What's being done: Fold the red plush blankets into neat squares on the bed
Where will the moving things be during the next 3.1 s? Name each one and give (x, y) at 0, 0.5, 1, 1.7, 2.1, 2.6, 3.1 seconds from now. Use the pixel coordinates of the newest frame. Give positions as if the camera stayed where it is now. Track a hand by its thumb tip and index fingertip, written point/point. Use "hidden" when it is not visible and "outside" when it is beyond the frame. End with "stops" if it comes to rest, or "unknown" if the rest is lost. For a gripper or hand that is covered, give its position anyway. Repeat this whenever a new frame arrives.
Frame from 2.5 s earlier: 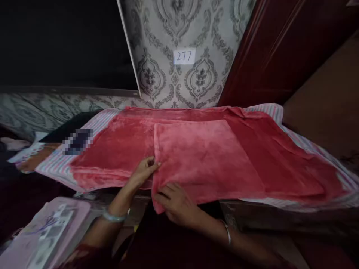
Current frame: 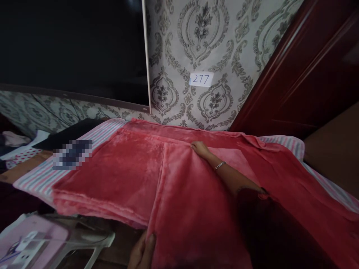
red plush blanket: (188, 198) (183, 197) (177, 196) (178, 197) (173, 196) (177, 196) (178, 188)
right hand: (192, 143)/(190, 146) (168, 139)/(169, 141) (169, 141)/(170, 144) (172, 138)/(172, 140) (170, 140)/(170, 142) (183, 140)/(184, 144) (201, 146)/(201, 146)

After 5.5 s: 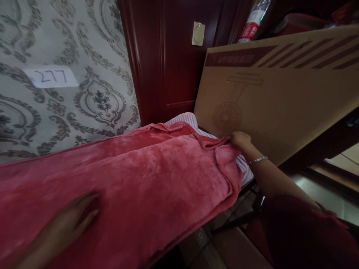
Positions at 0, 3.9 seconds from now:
red plush blanket: (126, 194) (154, 180)
right hand: (228, 140)/(228, 141) (234, 160)/(242, 151)

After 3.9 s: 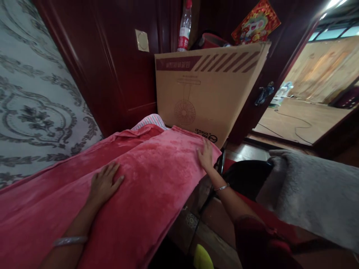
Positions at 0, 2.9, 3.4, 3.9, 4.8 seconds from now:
red plush blanket: (132, 191) outside outside outside hidden

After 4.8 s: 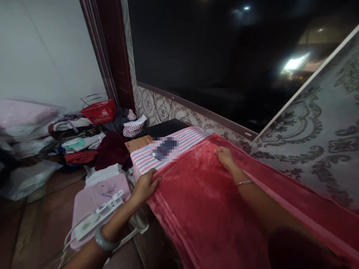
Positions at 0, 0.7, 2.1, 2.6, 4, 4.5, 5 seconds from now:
red plush blanket: (216, 217) (203, 205) outside outside outside outside (318, 264)
left hand: (159, 177)/(159, 176) (152, 162)/(148, 164) (153, 163)/(150, 161) (186, 221)/(192, 207) outside unknown

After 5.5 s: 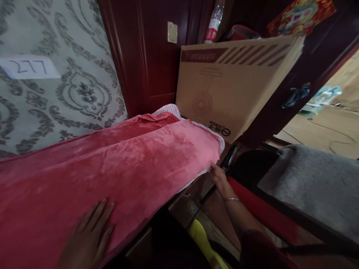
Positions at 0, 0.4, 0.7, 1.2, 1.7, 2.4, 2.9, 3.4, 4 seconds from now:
red plush blanket: (98, 187) (97, 200) (102, 205) (111, 204) (97, 208) (81, 219) (92, 214) (113, 202) (104, 210)
left hand: (107, 228)/(115, 204) (121, 230)/(122, 206) (116, 250)/(122, 220) (48, 257)/(38, 237) (50, 256)/(43, 237) (44, 259)/(40, 237) (32, 247)/(38, 227) (67, 202)/(62, 192) outside
right hand: (212, 159)/(215, 163) (171, 168)/(168, 159) (171, 175)/(166, 168) (105, 210)/(96, 194) (160, 174)/(158, 164) (129, 165)/(129, 156) (151, 150)/(154, 143) (104, 172)/(103, 163) (109, 173)/(108, 165)

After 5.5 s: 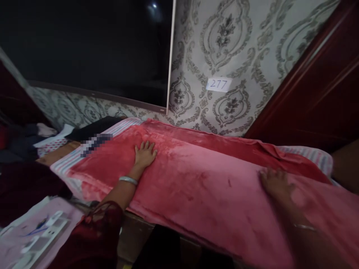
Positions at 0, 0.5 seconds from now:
left hand: (156, 150)/(154, 143) (148, 138)/(146, 133)
right hand: (261, 170)/(264, 165) (200, 174)/(198, 164)

